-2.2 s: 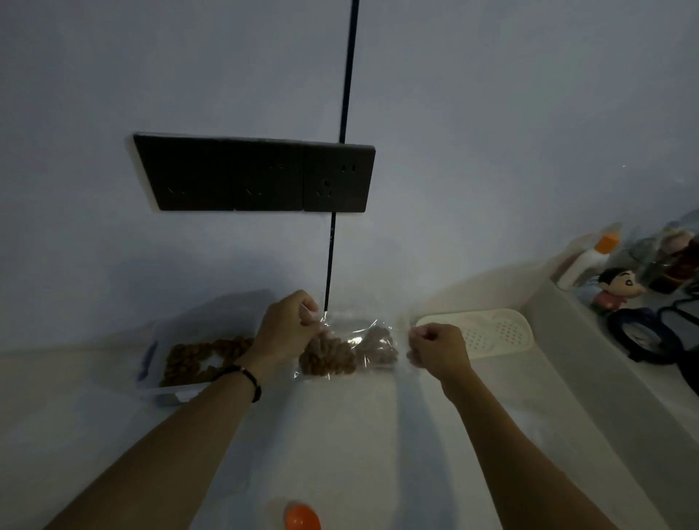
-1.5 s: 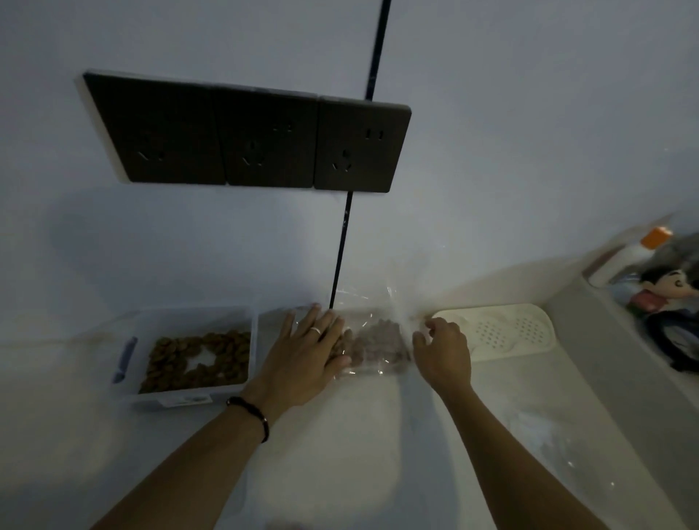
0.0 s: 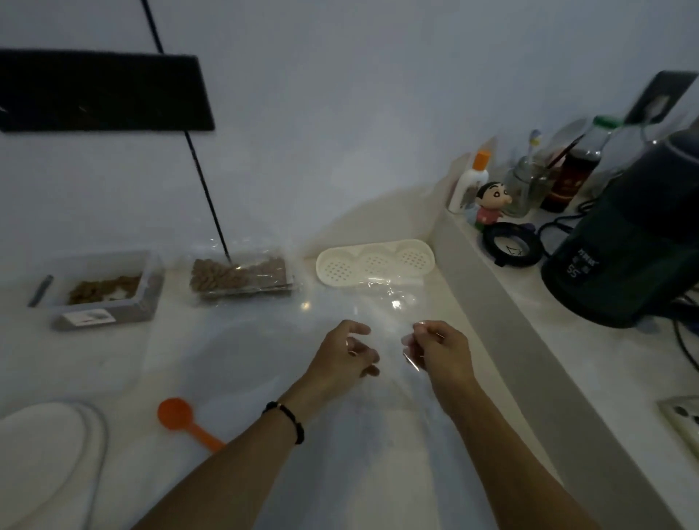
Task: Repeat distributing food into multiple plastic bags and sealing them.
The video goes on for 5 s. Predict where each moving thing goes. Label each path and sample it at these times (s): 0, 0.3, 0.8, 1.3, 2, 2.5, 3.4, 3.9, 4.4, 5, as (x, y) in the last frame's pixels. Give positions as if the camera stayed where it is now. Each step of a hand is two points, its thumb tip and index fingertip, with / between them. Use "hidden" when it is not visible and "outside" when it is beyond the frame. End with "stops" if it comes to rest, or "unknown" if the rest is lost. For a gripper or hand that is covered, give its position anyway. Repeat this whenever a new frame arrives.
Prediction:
clear zip bag: (388, 322) (295, 336) (30, 434) (28, 452) outside outside outside (8, 480) (23, 449) outside
left hand: (374, 351)/(368, 334) (259, 378)/(273, 362) outside outside outside outside outside outside (14, 492)/(16, 389) (13, 466)/outside
right hand: (420, 332)/(414, 330) (333, 313)/(358, 293) (122, 430)/(115, 434) (80, 447)/(112, 422) outside outside outside (65, 456)/(95, 424) (67, 428)/(51, 433) (13, 412)/(7, 417)

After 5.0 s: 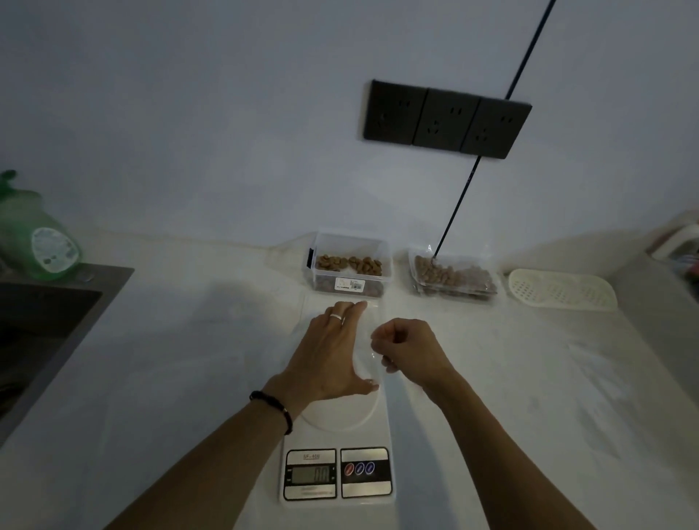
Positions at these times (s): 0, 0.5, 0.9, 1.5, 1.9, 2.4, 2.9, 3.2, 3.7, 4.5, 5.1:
clear zip bag: (363, 352) (380, 345) (403, 368) (355, 306) (312, 267) (301, 263) (310, 258) (330, 253) (337, 241) (322, 255) (309, 260)
orange plastic spoon: (463, 411) (463, 411) (462, 397) (422, 300) (378, 250) (352, 263) (359, 250) (378, 231) (369, 219) (386, 245) (359, 259)
left hand: (385, 382)/(365, 296) (402, 366)/(386, 302) (419, 398)/(403, 327) (373, 324)/(348, 267) (330, 285)/(307, 236) (319, 279)/(298, 238) (325, 273)/(303, 229) (342, 267)/(320, 223) (359, 249)/(327, 206) (335, 275)/(317, 228) (326, 281)/(306, 233)
right hand: (375, 343)/(373, 346) (420, 342)/(421, 357) (445, 390)/(456, 383) (415, 301)/(413, 316) (380, 258)/(375, 263) (359, 265)/(350, 269) (369, 263)/(360, 259) (389, 243)/(380, 241) (385, 223)/(368, 220) (395, 248)/(387, 248) (371, 264)/(362, 263)

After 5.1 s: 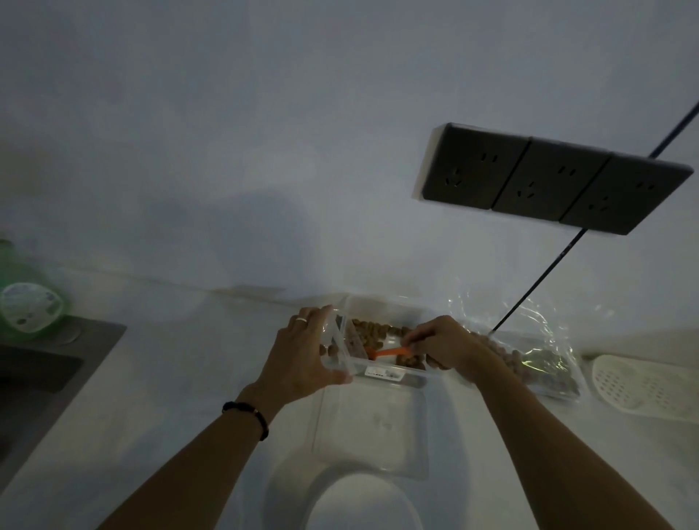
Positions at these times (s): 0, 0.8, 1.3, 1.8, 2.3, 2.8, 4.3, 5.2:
clear zip bag: (335, 342) (366, 322) (372, 323) (349, 324) (322, 331) (342, 328) (361, 319) (319, 329)
orange plastic spoon: (401, 351) (442, 315) (422, 309) (430, 331) (393, 356) (417, 342) (418, 305) (391, 349)
left hand: (355, 377)/(334, 305) (385, 348)/(362, 289) (397, 343)/(362, 281) (368, 346)/(342, 287) (341, 355)/(321, 300) (356, 350)/(336, 295) (394, 343)/(357, 277) (340, 356)/(315, 294)
right hand: (415, 351)/(404, 350) (473, 325)/(463, 318) (448, 308)/(433, 305) (447, 328)/(434, 327) (408, 355)/(397, 353) (438, 350)/(427, 343) (448, 307)/(432, 302) (403, 349)/(393, 346)

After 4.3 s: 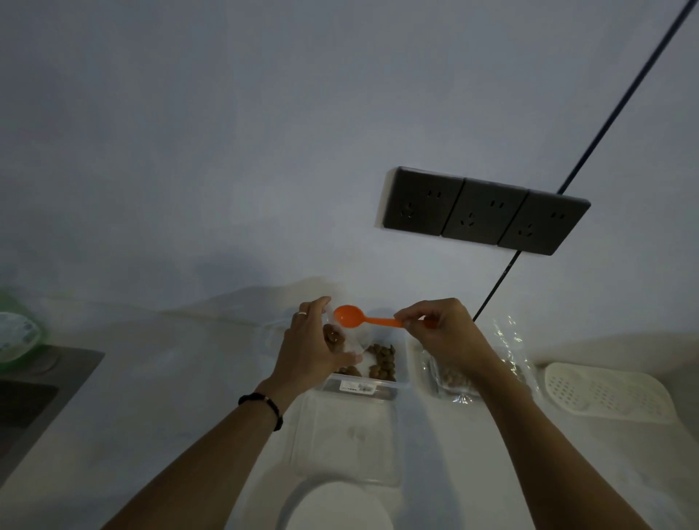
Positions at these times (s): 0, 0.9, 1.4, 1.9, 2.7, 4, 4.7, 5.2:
clear zip bag: (334, 335) (296, 347) (314, 346) (331, 330) (333, 325) (434, 524) outside outside
orange plastic spoon: (386, 321) (363, 364) (379, 362) (390, 323) (385, 311) outside stops
left hand: (363, 356)/(330, 297) (316, 371)/(292, 314) (329, 370)/(308, 312) (358, 352)/(326, 294) (362, 345)/(326, 288) outside/(452, 473) outside/(384, 479) outside
right hand: (409, 320)/(395, 317) (374, 363)/(365, 360) (398, 366)/(387, 361) (409, 322)/(397, 318) (408, 313)/(392, 310) outside outside outside

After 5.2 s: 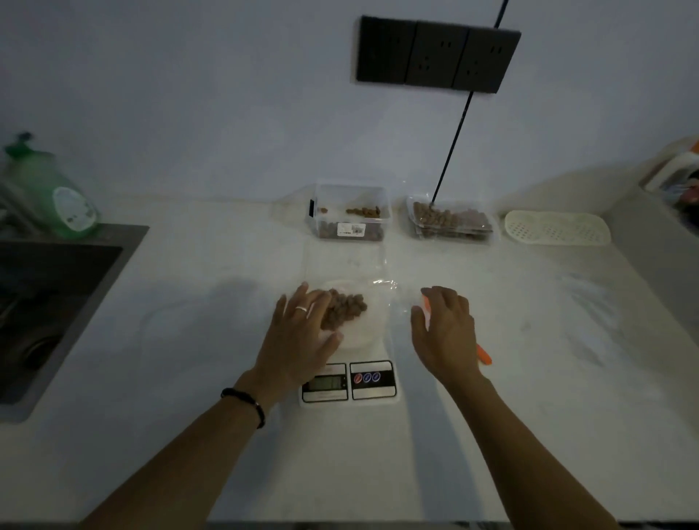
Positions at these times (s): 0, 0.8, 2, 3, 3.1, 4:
clear zip bag: (355, 307) (355, 307) (367, 309) (395, 263) (406, 269) (446, 261)
left hand: (340, 330)/(326, 294) (333, 400)/(308, 336) (409, 302)/(401, 263) (423, 202)/(421, 208) (427, 211)/(425, 213) (439, 213)/(446, 222)
right hand: (416, 310)/(423, 295) (383, 366)/(396, 331) (422, 314)/(424, 305) (435, 214)/(437, 223) (438, 215)/(443, 225) (478, 220)/(489, 240)

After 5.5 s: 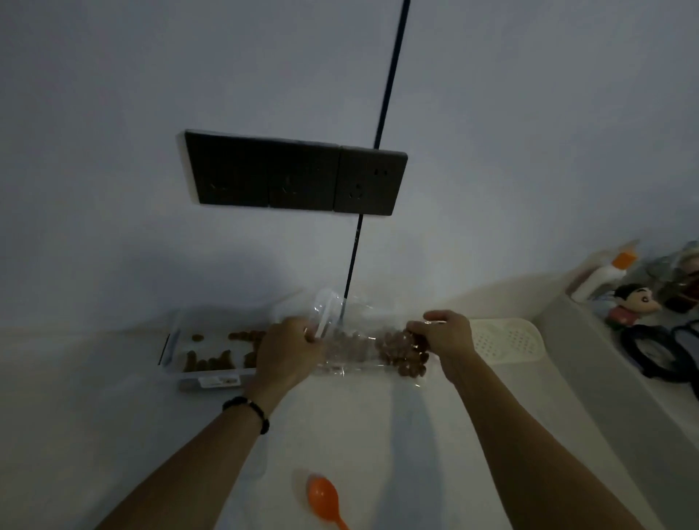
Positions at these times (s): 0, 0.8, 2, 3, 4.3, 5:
empty clear zip bag: (538, 462) (538, 462) (507, 490) (440, 446) outside outside
left hand: (312, 343)/(305, 351) (349, 368)/(340, 336) (509, 491)/(484, 450) (421, 505)/(422, 493) outside outside
right hand: (405, 327)/(422, 320) (384, 352)/(384, 329) (528, 492)/(562, 453) (503, 443)/(496, 424) outside outside

